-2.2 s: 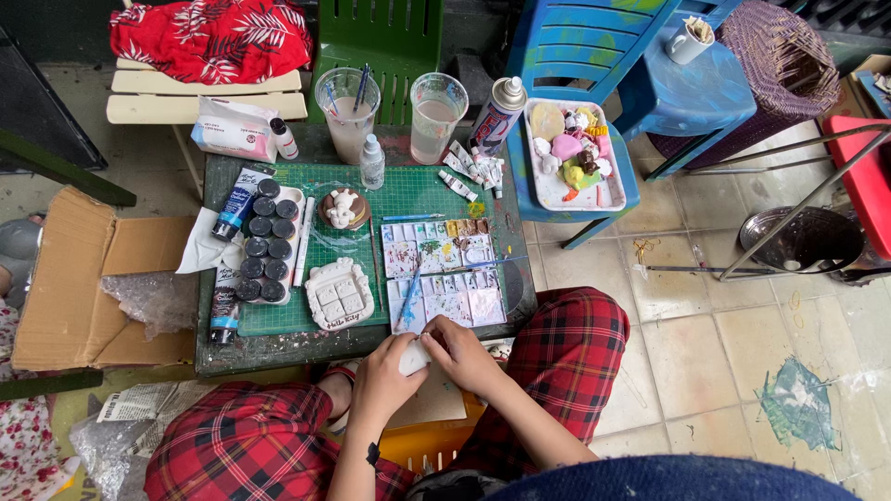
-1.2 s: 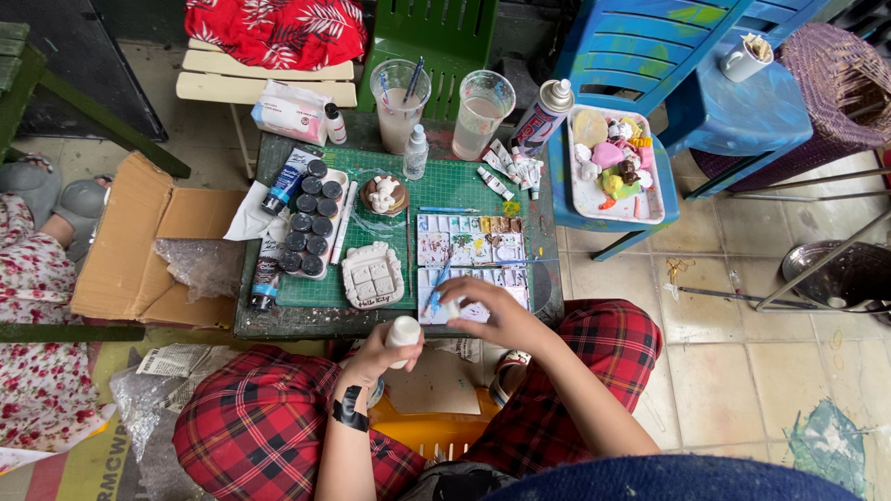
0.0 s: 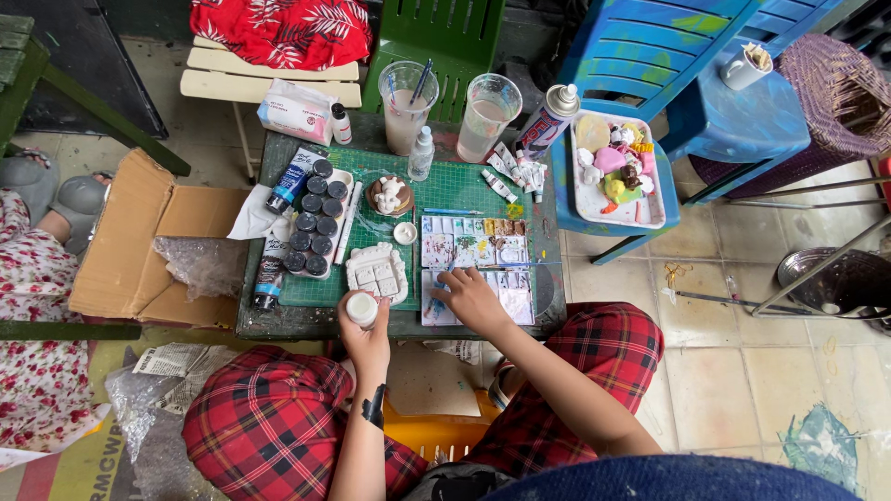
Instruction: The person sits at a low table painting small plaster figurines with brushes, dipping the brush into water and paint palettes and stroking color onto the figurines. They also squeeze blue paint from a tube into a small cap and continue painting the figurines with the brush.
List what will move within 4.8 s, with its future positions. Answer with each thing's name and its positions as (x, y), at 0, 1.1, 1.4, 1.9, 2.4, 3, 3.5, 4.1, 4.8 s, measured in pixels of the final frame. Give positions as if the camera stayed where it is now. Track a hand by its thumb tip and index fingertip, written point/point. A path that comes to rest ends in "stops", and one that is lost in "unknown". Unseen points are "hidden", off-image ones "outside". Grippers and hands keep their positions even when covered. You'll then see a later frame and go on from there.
small white paint bottle: (362, 310) (397, 323) (396, 321) (391, 317) (382, 316) (381, 320) (376, 320) (378, 319) (329, 315)
light blue and white brush: (444, 283) (426, 343) (427, 339) (457, 314) (489, 240) (469, 245) (469, 248) (467, 250) (482, 249)
left hand: (385, 302)/(365, 294) (417, 310)/(399, 300) (415, 309)/(398, 301) (411, 308)/(392, 296) (404, 308)/(387, 300) (402, 310)/(386, 301) (398, 309)/(383, 303) (399, 309)/(383, 302) (348, 306)/(318, 305)
right hand: (451, 297)/(434, 292) (422, 350)/(435, 343) (422, 342)/(434, 336) (468, 308)/(471, 309) (501, 236)/(502, 241) (466, 246)/(473, 244) (465, 247)/(472, 245) (467, 249)/(473, 246) (495, 244)/(489, 248)

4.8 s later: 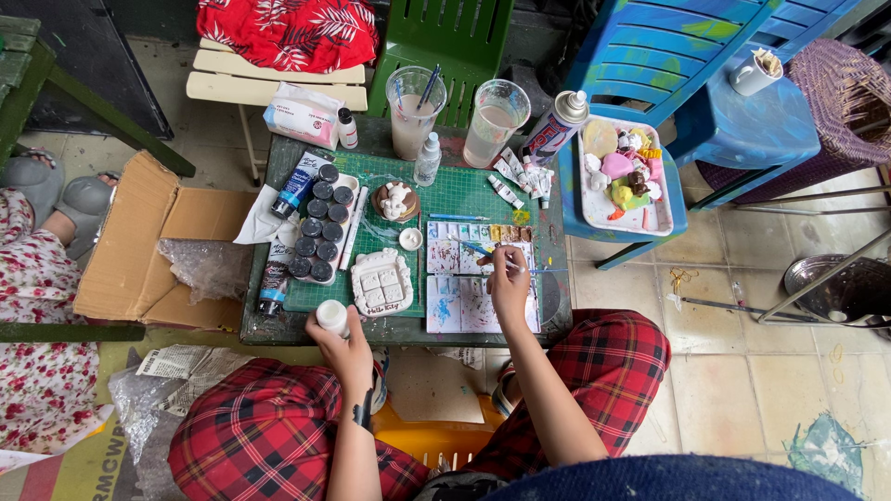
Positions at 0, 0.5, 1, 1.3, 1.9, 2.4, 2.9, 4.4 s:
small white paint bottle: (333, 319) (347, 314) (371, 311) (372, 309) (433, 322) (452, 348) (438, 366) (353, 324)
white bottle cap: (411, 238) (411, 238) (399, 238) (412, 236) (456, 314) (478, 340) hidden (360, 305)
light blue and white brush: (487, 255) (443, 215) (437, 203) (455, 209) (497, 275) (489, 294) (451, 320) (586, 251)
left hand: (352, 311)/(321, 308) (367, 310)/(341, 299) (392, 311)/(365, 297) (392, 309)/(364, 295) (441, 335)/(430, 298) (466, 362)/(461, 340) (413, 348)/(428, 344) (329, 331)/(343, 315)
right hand: (500, 249)/(494, 253) (412, 260)/(427, 234) (404, 254)/(420, 226) (411, 250)/(428, 228) (453, 329)/(484, 306) (467, 323)/(488, 315) (448, 344)/(457, 347) (554, 276)/(572, 276)

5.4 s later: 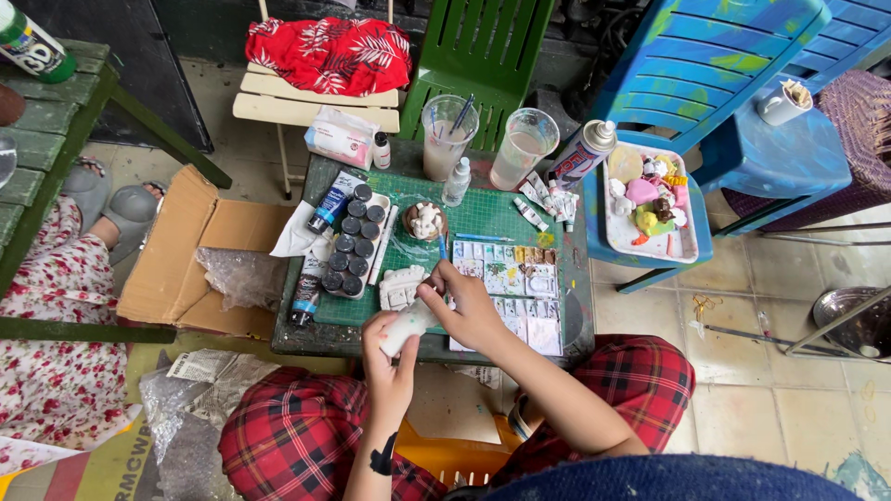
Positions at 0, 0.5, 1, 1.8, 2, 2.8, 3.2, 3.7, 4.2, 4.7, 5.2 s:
small white paint bottle: (406, 327) (484, 345) (465, 369) (356, 312) stops
white bottle cap: (430, 308) hidden hidden (355, 310) stops
light blue and white brush: (443, 253) (522, 288) (496, 302) (489, 311) (439, 306) (417, 298) (421, 299) stops
thin dark blue paintbrush: (461, 116) (461, 116) (461, 116) (461, 116) (461, 116) (451, 123) (484, 113) (480, 104) (476, 95) (462, 106) (481, 103)
left hand: (414, 339)/(393, 320) (461, 323)/(474, 326) (469, 377)/(457, 341) (366, 327)/(320, 317) (430, 303)/(443, 294) (418, 292)/(435, 290) (424, 293)/(440, 292) (423, 292)/(439, 290) (432, 291)/(447, 288) stops
right hand: (426, 285)/(446, 289) (502, 320)/(509, 329) (472, 339)/(485, 341) (497, 334)/(492, 324) (442, 326)/(449, 318) (463, 104)/(471, 107) (525, 92)/(526, 103) (430, 136)/(436, 133) (513, 65)/(513, 69) (474, 91)/(488, 88) (481, 104)/(487, 99)

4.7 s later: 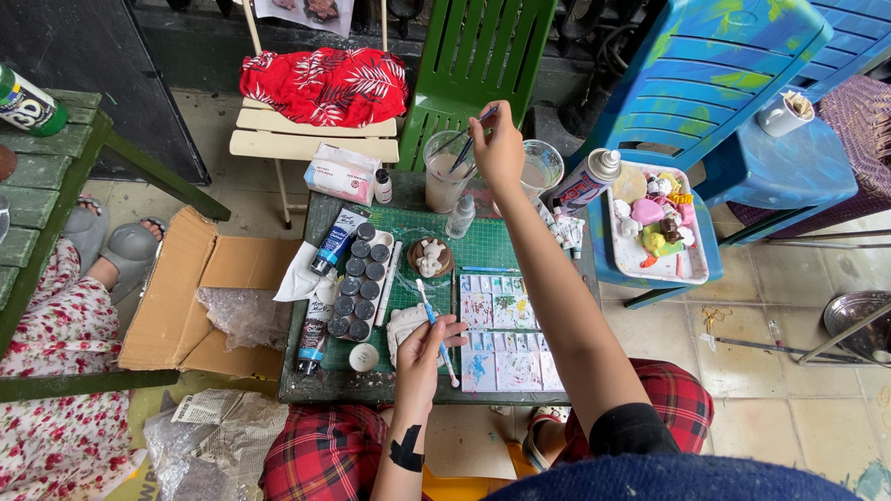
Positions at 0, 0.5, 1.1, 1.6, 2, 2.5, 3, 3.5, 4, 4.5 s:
light blue and white brush: (436, 328) (432, 327) (264, 303) (296, 275) (322, 271) (386, 300) (466, 324) (444, 333) stops
thin dark blue paintbrush: (462, 135) (483, 135) (432, 253) (358, 270) (358, 268) (483, 296) (538, 332) (532, 343) stops
left hand: (440, 324)/(455, 319) (437, 322)/(452, 317) (291, 303)/(285, 316) (324, 277)/(309, 280) (328, 281)/(322, 282) (391, 311)/(405, 324) (471, 333)/(476, 341) (469, 332)/(461, 337) (470, 329)/(457, 331) (468, 327)/(453, 332)
right hand: (474, 118)/(488, 114) (482, 133)/(488, 129) (438, 249)/(439, 244) (345, 266)/(356, 264) (349, 263)/(354, 263) (492, 292)/(493, 292) (541, 336)/(540, 332) (530, 342)/(529, 340) stops

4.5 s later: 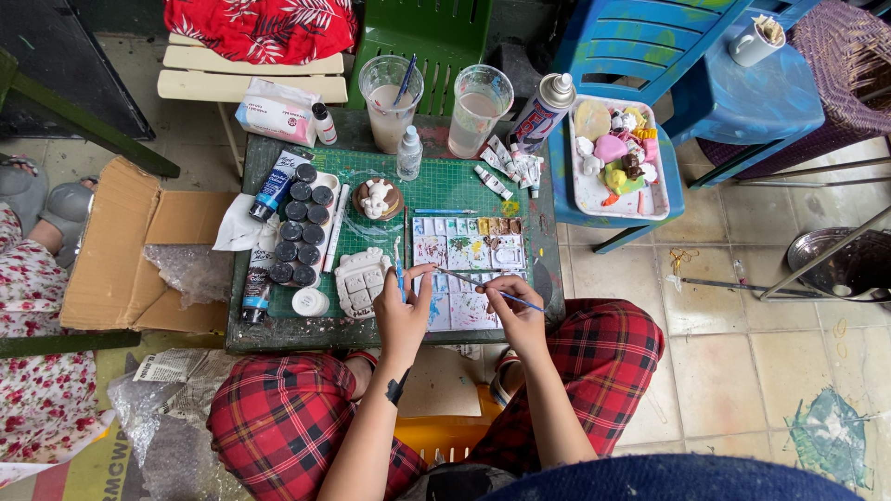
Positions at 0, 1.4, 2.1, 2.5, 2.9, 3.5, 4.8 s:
light blue and white brush: (400, 278) (416, 284) (427, 283) stops
thin dark blue paintbrush: (487, 287) (512, 205) (409, 107) hidden hidden hidden hidden
left hand: (427, 274)/(412, 279) (408, 272)/(425, 277) (419, 274)/(436, 279) stops
right hand: (488, 291)/(489, 288) (503, 201)/(500, 202) (424, 108)/(419, 100) (419, 100)/(416, 102) (429, 17)/(435, 21) (442, 32)/(449, 38) (427, 106)/(424, 99)

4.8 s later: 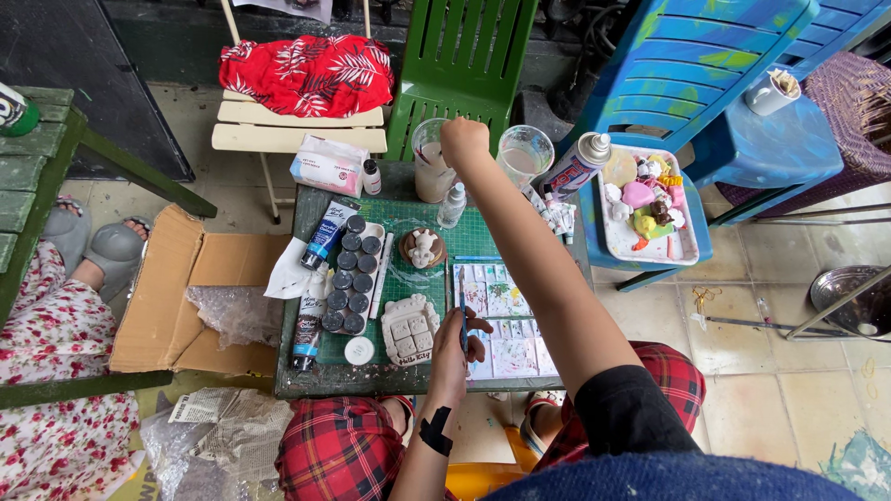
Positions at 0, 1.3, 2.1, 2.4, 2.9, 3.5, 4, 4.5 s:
thin red paintbrush: hidden hidden (450, 122) (470, 108) (455, 130) (438, 152) (453, 123) (459, 122)
right hand: (458, 151)/(454, 144) (447, 166)/(433, 160) (476, 80)/(474, 83) (498, 75)/(493, 72) (445, 130)/(457, 126) (447, 142)/(451, 138) (462, 101)/(477, 106) (470, 100)/(473, 99)

